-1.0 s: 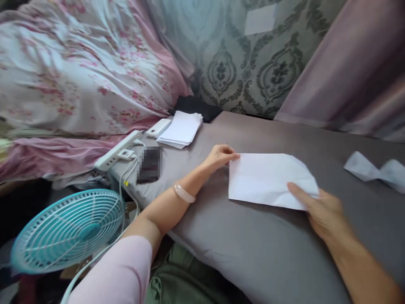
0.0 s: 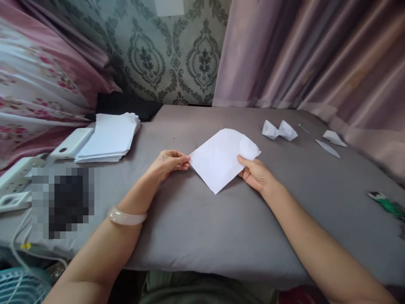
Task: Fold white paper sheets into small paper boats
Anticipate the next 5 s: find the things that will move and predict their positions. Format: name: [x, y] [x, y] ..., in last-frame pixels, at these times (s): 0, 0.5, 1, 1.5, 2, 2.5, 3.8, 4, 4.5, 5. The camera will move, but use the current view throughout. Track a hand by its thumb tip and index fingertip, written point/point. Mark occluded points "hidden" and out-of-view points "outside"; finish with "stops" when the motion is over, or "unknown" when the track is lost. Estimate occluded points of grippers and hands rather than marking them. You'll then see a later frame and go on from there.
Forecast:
white paper sheet: [223, 159] [226, 158] [227, 154] [233, 164] [226, 168] [226, 167] [227, 160] [236, 150] [238, 149] [228, 157]
left hand: [192, 158]/[188, 160] [195, 160]/[190, 164] [196, 128]/[200, 135] [236, 115]/[231, 125] [225, 142]/[216, 138] [221, 137]/[210, 135] [207, 115]/[209, 125] [212, 119]/[219, 132] [221, 143]/[223, 136] [214, 124]/[213, 124]
right hand: [236, 157]/[236, 153] [241, 154]/[239, 152] [241, 152]/[239, 157] [249, 154]/[239, 155] [256, 143]/[252, 151] [255, 143]/[251, 153] [244, 151]/[238, 158] [252, 145]/[246, 150] [256, 143]/[252, 144] [242, 152]/[238, 157]

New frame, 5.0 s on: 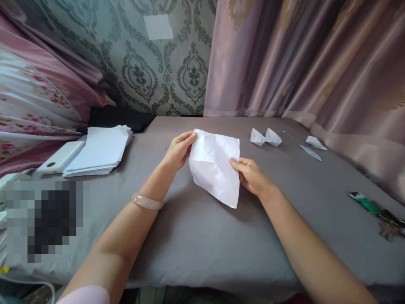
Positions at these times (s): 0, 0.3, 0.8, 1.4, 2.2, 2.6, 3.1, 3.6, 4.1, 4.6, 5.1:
white paper sheet: [215, 165] [216, 163] [229, 154] [233, 146] [213, 161] [210, 161] [210, 159] [212, 163] [211, 164] [213, 166] [218, 154]
left hand: [200, 134]/[200, 134] [198, 127]/[198, 129] [194, 122]/[198, 128] [210, 146]/[210, 144] [197, 169]/[195, 171] [197, 165]/[191, 167] [207, 169]/[215, 165] [209, 166]/[203, 155] [202, 160]/[201, 156] [210, 176]/[203, 173] [206, 160]/[205, 161]
right hand: [227, 160]/[225, 164] [232, 158]/[226, 163] [246, 148]/[239, 150] [241, 155]/[239, 150] [224, 169]/[221, 169] [224, 166]/[229, 170] [226, 171]/[212, 160] [227, 169]/[220, 159] [227, 170]/[221, 161] [221, 181]/[223, 172] [232, 163]/[230, 153]

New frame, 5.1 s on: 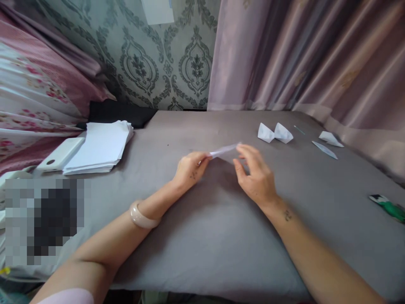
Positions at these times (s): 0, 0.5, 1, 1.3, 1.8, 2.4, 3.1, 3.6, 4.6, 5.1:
white paper sheet: [225, 152] [219, 164] [218, 163] [220, 160] [219, 161] [220, 168] [221, 169] [224, 157] [216, 163] [217, 161]
left hand: [211, 159]/[210, 160] [208, 162]/[204, 157] [205, 161]/[194, 149] [206, 158]/[196, 149] unknown
right hand: [240, 162]/[238, 152] [228, 168]/[230, 160] [231, 166]/[231, 154] [234, 162]/[238, 151] [233, 163]/[232, 160] [230, 181]/[227, 168] [235, 179]/[226, 175] [232, 160]/[239, 172] [232, 173]/[223, 172] [231, 176]/[230, 179]

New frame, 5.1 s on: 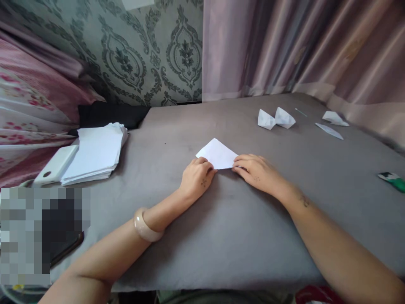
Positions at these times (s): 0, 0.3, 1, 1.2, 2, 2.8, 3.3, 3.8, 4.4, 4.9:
white paper sheet: [217, 155] [216, 154] [217, 155] [218, 155] [219, 155] [210, 160] [209, 160] [211, 161] [215, 160] [215, 159]
left hand: [214, 170]/[213, 172] [215, 168]/[213, 170] [213, 165]/[209, 168] [213, 165]/[209, 167] [212, 167]/[223, 163] [198, 170]/[200, 151] [195, 181]/[208, 157] [207, 176]/[213, 174] [214, 169]/[212, 168] [214, 169]/[209, 167]
right hand: [234, 169]/[232, 172] [232, 161]/[233, 168] [232, 161]/[236, 166] [232, 162]/[236, 166] [237, 163]/[233, 160] [220, 165]/[215, 164] [221, 165]/[212, 162] [222, 167]/[212, 165] [222, 169]/[213, 167] [221, 170]/[214, 169]

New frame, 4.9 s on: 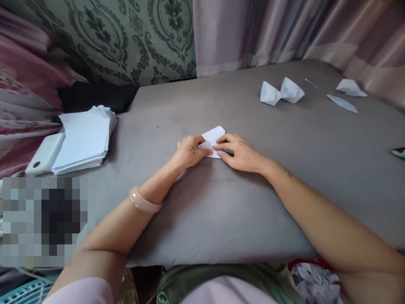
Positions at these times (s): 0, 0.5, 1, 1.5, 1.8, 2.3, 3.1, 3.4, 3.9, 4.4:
left hand: [211, 152]/[206, 150] [206, 147]/[203, 145] [206, 154]/[206, 153] [210, 158]/[207, 154] [213, 158]/[212, 161] [214, 155]/[207, 135] [214, 155]/[204, 138] [214, 155]/[204, 141] [214, 156]/[209, 144] [213, 156]/[208, 153]
right hand: [219, 152]/[211, 152] [215, 154]/[213, 152] [216, 155]/[208, 148] [213, 154]/[211, 152] [215, 150]/[212, 150] [215, 147]/[218, 130] [216, 147]/[218, 136] [215, 148]/[216, 136] [216, 148]/[217, 144] [219, 153]/[217, 147]

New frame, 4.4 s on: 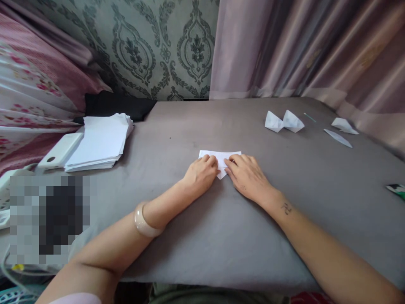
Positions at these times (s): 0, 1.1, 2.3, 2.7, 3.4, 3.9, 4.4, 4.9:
white paper sheet: [221, 162] [222, 159] [220, 161] [222, 160] [223, 159] [226, 152] [223, 161] [223, 160]
left hand: [220, 171]/[215, 168] [221, 179]/[228, 165] [224, 177]/[211, 160] [209, 156]/[207, 153] [211, 152]/[208, 149] [208, 150]/[208, 151] [206, 168]/[207, 169] [208, 163]/[200, 167]
right hand: [226, 169]/[224, 163] [231, 173]/[230, 161] [232, 167]/[231, 157] [235, 157]/[236, 161] [238, 160]/[236, 147] [247, 156]/[243, 156] [241, 168]/[237, 172] [240, 161]/[245, 169]

